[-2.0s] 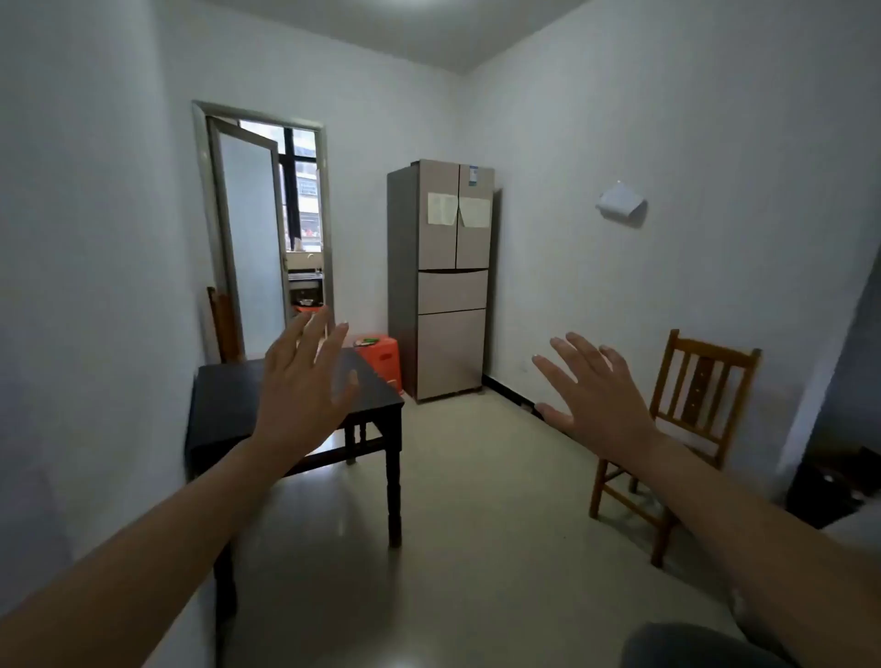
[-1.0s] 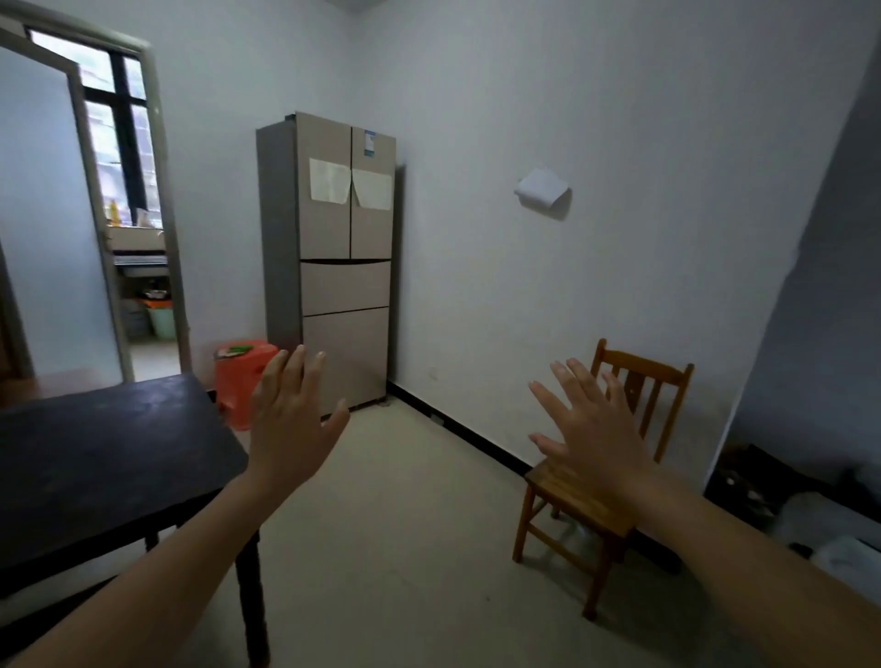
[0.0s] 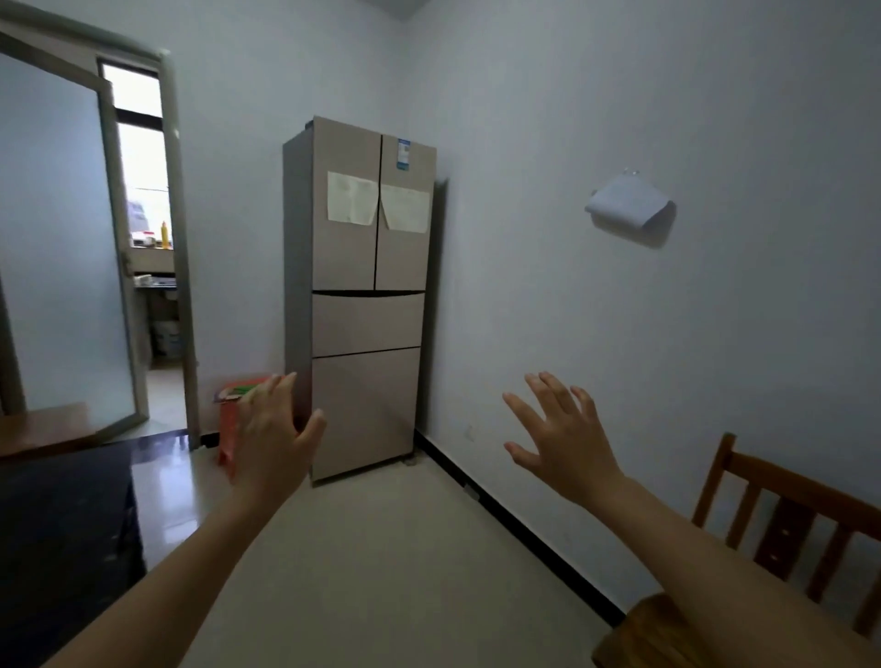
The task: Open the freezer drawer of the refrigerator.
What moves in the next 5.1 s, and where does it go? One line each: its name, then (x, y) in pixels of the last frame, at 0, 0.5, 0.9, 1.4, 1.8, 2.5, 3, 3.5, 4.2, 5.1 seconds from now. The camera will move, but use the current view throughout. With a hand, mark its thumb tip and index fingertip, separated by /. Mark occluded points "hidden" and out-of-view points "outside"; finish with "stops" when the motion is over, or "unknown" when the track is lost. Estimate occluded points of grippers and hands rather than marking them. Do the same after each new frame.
left hand: (321, 409)/(292, 384) (376, 375)/(356, 359) (386, 336)/(361, 332) (325, 345)/(310, 338) (319, 332)/(310, 327) (324, 326)/(322, 326) (307, 323)/(305, 323) (310, 323)/(306, 321) (318, 312)/(313, 309) (341, 307)/(350, 301)
right hand: (510, 452)/(512, 394) (492, 397)/(492, 359) (471, 362)/(470, 328) (421, 361)/(414, 331) (395, 346)/(389, 322) (370, 319)/(366, 307) (342, 315)/(339, 305) (330, 306)/(331, 296) (331, 307)/(333, 295) (363, 315)/(362, 304)

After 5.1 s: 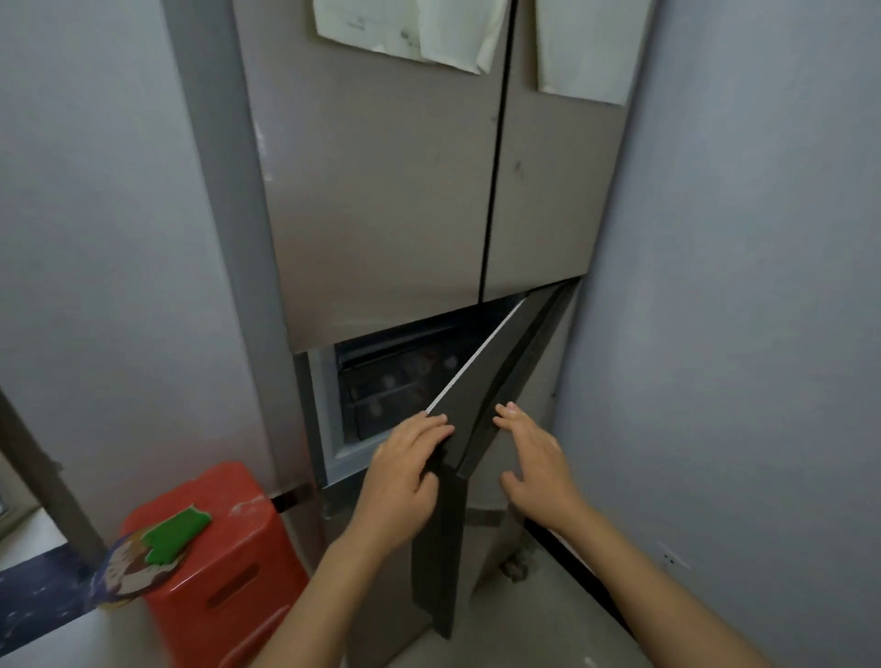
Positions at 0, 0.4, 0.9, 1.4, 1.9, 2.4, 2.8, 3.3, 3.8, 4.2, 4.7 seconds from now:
beige middle freezer door: (498, 427) (611, 465) (650, 454) (656, 413) (644, 402) (650, 396) (670, 404) (602, 390) stops
left hand: (426, 470)/(453, 420) (663, 550)/(699, 484) (857, 531)/outside (812, 424)/(833, 369) (809, 449)/(817, 375) (828, 419)/(847, 351) (794, 433)/(776, 370) (686, 525)/(634, 483) (591, 636)/(525, 610) (510, 630)/(458, 603) (505, 529)/(470, 515)
right hand: (503, 461)/(490, 407) (765, 530)/(721, 479) outside outside outside outside outside (786, 508)/(765, 443) (705, 518)/(676, 460) (627, 469)/(608, 419) (592, 425)/(577, 388)

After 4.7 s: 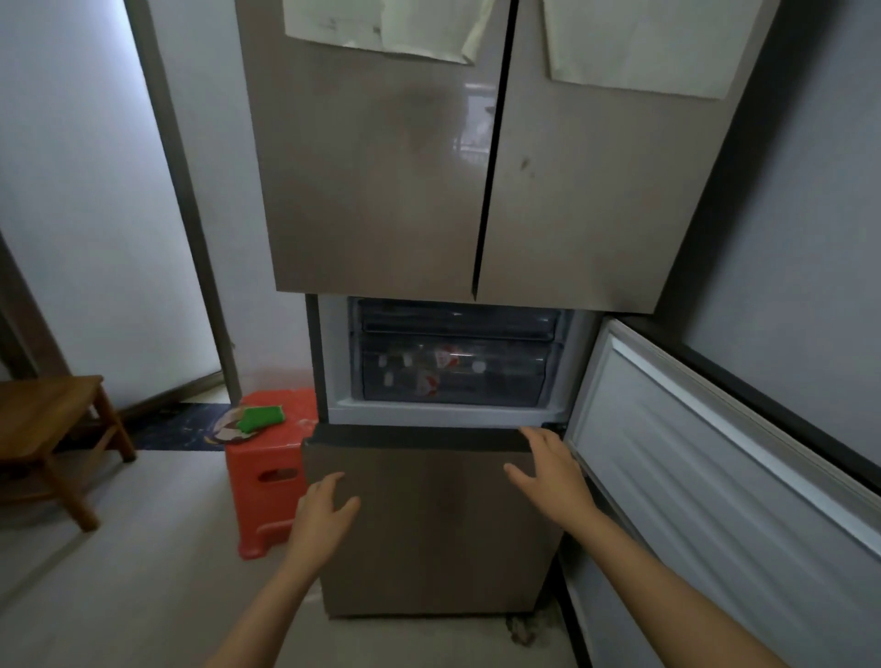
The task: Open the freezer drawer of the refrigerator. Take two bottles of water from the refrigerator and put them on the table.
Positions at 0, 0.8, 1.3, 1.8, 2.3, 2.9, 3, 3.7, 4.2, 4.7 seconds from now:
clear plastic freezer drawer: (454, 370) (454, 370) (454, 370) (451, 370) (454, 374) (458, 387) (459, 392) (463, 430) (466, 434) (463, 440)
left hand: (356, 501)/(344, 475) (394, 406)/(399, 411) (380, 357)/(389, 355) (388, 358)/(388, 342) (391, 362)/(389, 346) (385, 373)/(390, 370) (387, 379)/(391, 377) (389, 443)/(389, 440) (385, 453)/(385, 447) (365, 454)/(372, 453)
right hand: (503, 458)/(518, 418) (501, 393)/(505, 389) (510, 349)/(505, 350) (510, 330)/(514, 345) (512, 341)/(510, 347) (524, 373)/(516, 369) (526, 381)/(520, 377) (548, 447)/(542, 441) (549, 459)/(547, 451) (551, 440)/(537, 454)

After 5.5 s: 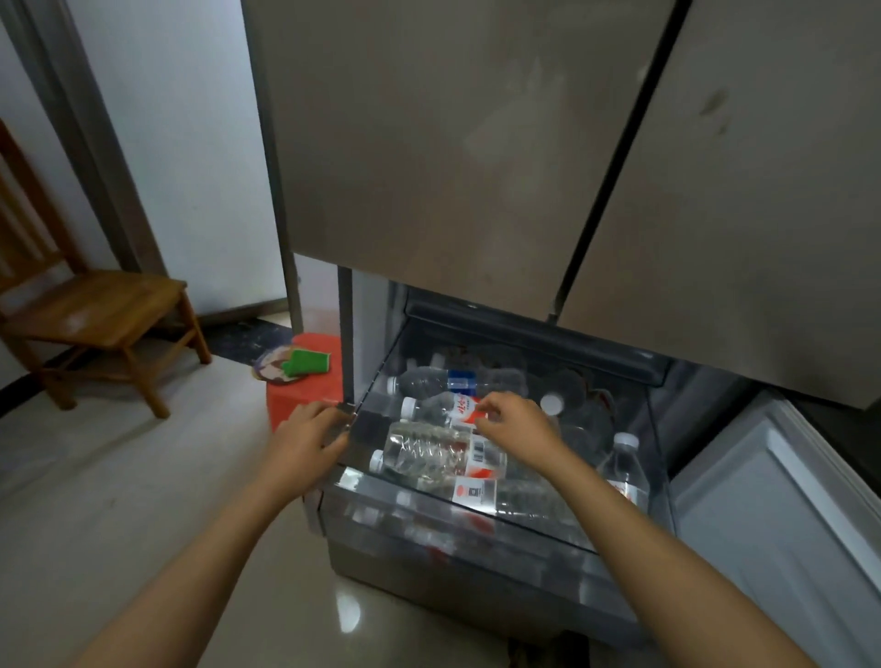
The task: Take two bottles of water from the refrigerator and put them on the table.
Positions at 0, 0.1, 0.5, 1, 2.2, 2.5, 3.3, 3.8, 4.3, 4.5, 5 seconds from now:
water bottle with blue label: (461, 381) (461, 381) (452, 379) (455, 381) (611, 446) (616, 441) (605, 440) (574, 362) (350, 445) (263, 545) outside
water bottle with red and white label: (471, 412) (471, 412) (471, 412) (471, 412) (462, 388) (470, 378) (482, 392) (424, 336) outside outside outside
left hand: (348, 426)/(349, 412) (350, 436)/(347, 430) (335, 440)/(353, 428) (342, 462)/(335, 481) (466, 362)/(467, 336) (495, 344)/(487, 327) (507, 402)/(494, 339) (447, 323)/(402, 262) (128, 570)/outside outside outside
right hand: (475, 414)/(472, 405) (462, 397)/(459, 391) (418, 380)/(425, 362) (409, 399)/(417, 363) (617, 424)/(686, 402) (621, 411)/(670, 388) (585, 425)/(644, 379) (545, 362)/(588, 274) (327, 426)/(338, 316) (202, 541)/(181, 417) outside/(8, 663)

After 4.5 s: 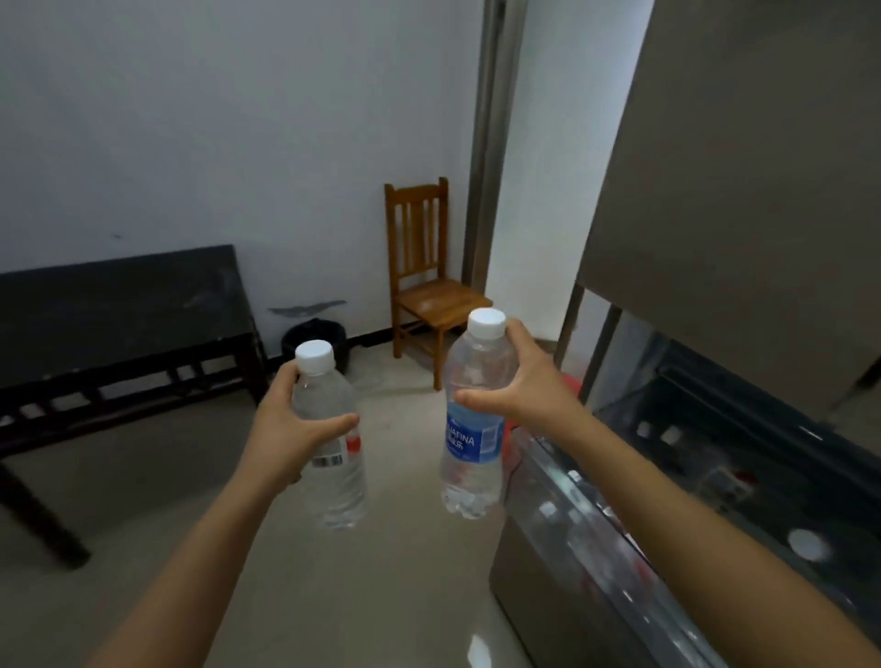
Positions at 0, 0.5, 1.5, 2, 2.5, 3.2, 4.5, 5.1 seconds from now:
water bottle with blue label: (476, 417) (382, 475) outside outside outside outside outside outside
water bottle with red and white label: (329, 441) (184, 533) outside hidden outside outside outside outside
left hand: (356, 418)/(327, 365) (215, 504)/(174, 457) outside unknown
right hand: (453, 393)/(473, 327) (352, 477)/(357, 415) outside outside outside outside outside outside

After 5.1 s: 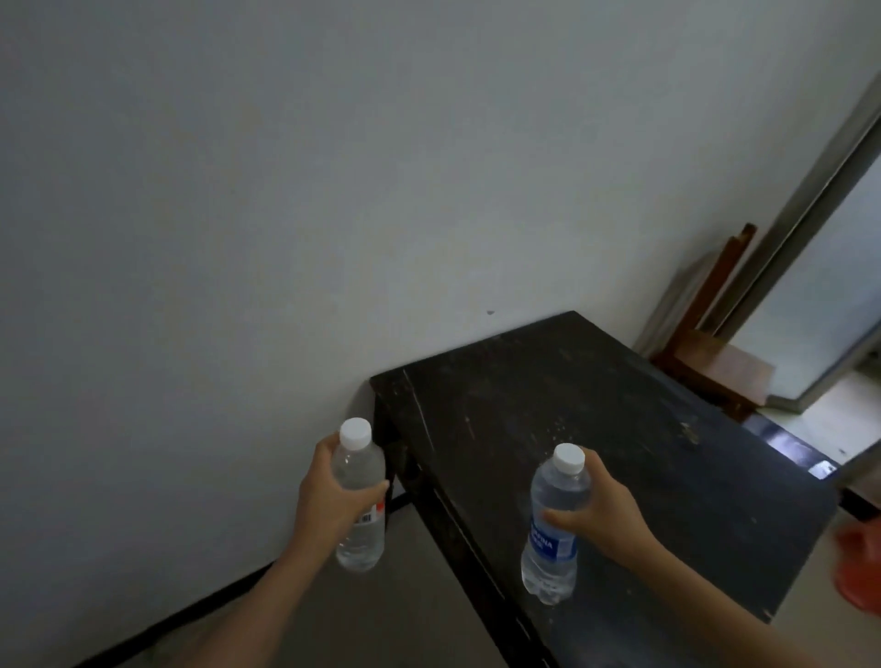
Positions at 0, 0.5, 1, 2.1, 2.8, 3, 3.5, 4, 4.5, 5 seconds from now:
water bottle with blue label: (556, 528) (534, 394) (487, 324) (467, 320) (467, 320) (467, 320) (467, 320) (467, 320) hidden hidden
water bottle with red and white label: (359, 500) (424, 365) (446, 339) (439, 330) (439, 330) (439, 330) (439, 330) (439, 330) hidden hidden
left hand: (388, 486)/(350, 433) (448, 352)/(422, 323) (462, 329)/(446, 306) (445, 334)/(429, 310) (475, 354)/(472, 331) (476, 360)/(479, 335) (473, 414)/(493, 389) (462, 513)/(502, 485) outside unknown
right hand: (540, 515)/(560, 452) (522, 382)/(541, 343) (478, 313)/(500, 292) (492, 333)/(509, 307) (575, 394)/(599, 369) (592, 436)/(626, 416) (575, 620)/(639, 620) outside unknown

